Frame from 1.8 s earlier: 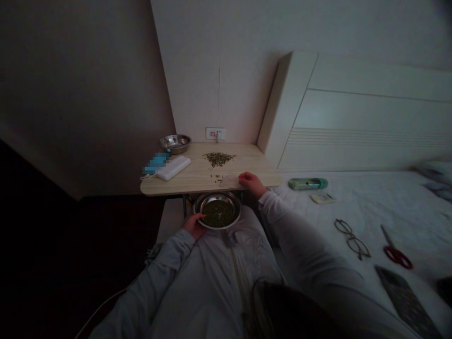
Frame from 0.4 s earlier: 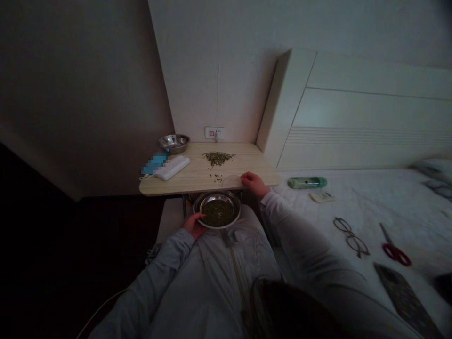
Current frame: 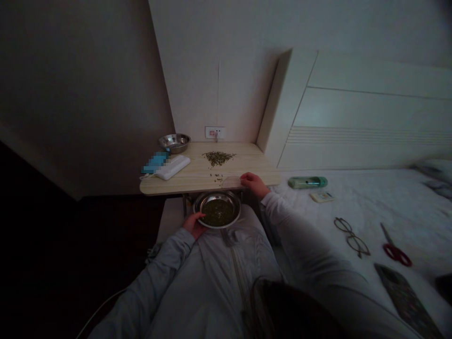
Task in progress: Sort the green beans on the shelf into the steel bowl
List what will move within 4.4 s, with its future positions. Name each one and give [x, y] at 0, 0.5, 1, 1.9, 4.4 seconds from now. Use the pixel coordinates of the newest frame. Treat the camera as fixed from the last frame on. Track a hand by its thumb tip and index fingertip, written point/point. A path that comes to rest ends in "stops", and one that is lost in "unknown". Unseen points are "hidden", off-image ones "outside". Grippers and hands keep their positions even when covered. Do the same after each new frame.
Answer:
clear plastic scraper: [232, 181] [230, 180] [229, 180] [223, 177] [216, 181]
right hand: [241, 182]/[241, 181] [239, 179]/[239, 179] [238, 182]/[237, 181] [233, 176]/[231, 176] [226, 181]/[225, 180]

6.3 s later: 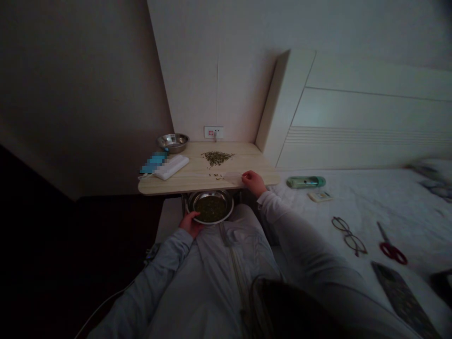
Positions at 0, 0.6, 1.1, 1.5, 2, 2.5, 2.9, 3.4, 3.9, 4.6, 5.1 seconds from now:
clear plastic scraper: [232, 177] [242, 171] [230, 173] [226, 175] [229, 175] [226, 177] [225, 178] [225, 179] [224, 174] [220, 174] [219, 177]
right hand: [243, 178]/[242, 178] [251, 172]/[250, 171] [240, 172]/[239, 171] [235, 174]/[234, 174] [238, 173]/[237, 173] [235, 176]/[235, 176] [234, 177]/[234, 177] [234, 178]/[234, 178] [232, 172]/[230, 172] [230, 173]/[228, 173] [228, 176]/[226, 175]

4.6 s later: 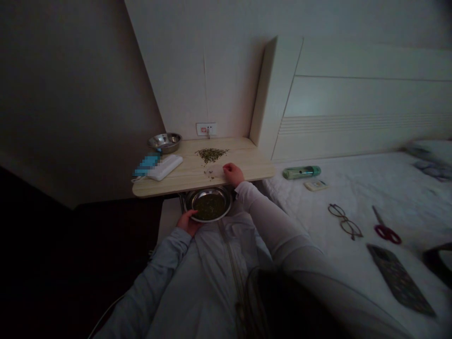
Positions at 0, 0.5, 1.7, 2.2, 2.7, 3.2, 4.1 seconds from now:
clear plastic scraper: [215, 171] [214, 174] [213, 176] [213, 176] [212, 177] [212, 177] [209, 179]

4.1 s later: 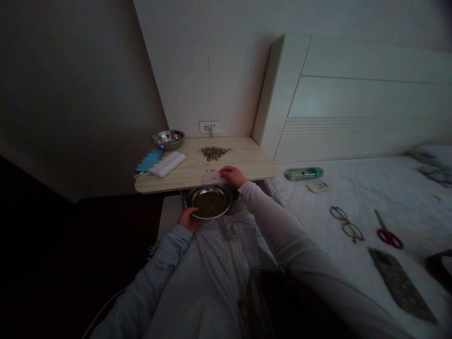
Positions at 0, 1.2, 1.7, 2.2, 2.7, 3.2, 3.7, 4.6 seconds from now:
clear plastic scraper: [211, 177] [221, 172] [220, 173] [221, 173] [222, 172] [221, 173] [222, 173] [218, 175]
right hand: [221, 174]/[219, 174] [230, 170]/[229, 170] [230, 170]/[228, 170] [231, 170]/[229, 170] [231, 170]/[229, 170] [231, 170]/[229, 170] [231, 170]/[229, 170] [228, 173]/[226, 172]

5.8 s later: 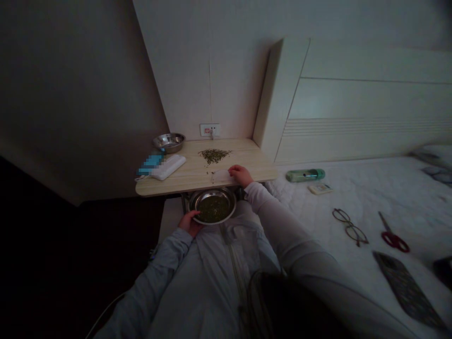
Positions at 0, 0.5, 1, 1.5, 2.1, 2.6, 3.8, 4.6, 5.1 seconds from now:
clear plastic scraper: [221, 176] [222, 176] [222, 175] [223, 176] [223, 176] [223, 177] [207, 178] [228, 172] [236, 164]
right hand: [230, 173]/[229, 173] [231, 172]/[230, 173] [231, 171]/[230, 173] [232, 171]/[231, 173] [232, 171]/[231, 173] [232, 171]/[231, 173] [215, 177]/[214, 178] [237, 172]/[236, 173] [245, 165]/[243, 165]

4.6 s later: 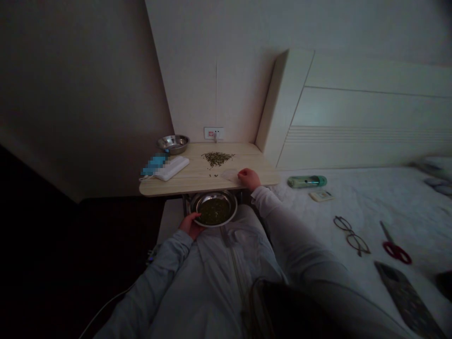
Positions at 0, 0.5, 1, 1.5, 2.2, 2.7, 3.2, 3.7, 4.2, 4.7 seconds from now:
clear plastic scraper: [230, 175] [238, 168] [237, 163] [221, 168] [214, 173] [214, 175] [216, 175] [216, 176] [218, 175] [220, 176]
right hand: [240, 176]/[238, 176] [247, 169]/[246, 169] [246, 165]/[245, 166] [228, 171]/[228, 171] [223, 176]/[220, 173] [225, 177]/[220, 175] [227, 175]/[223, 173] [227, 177]/[223, 174] [229, 176]/[225, 174] [232, 178]/[227, 176]

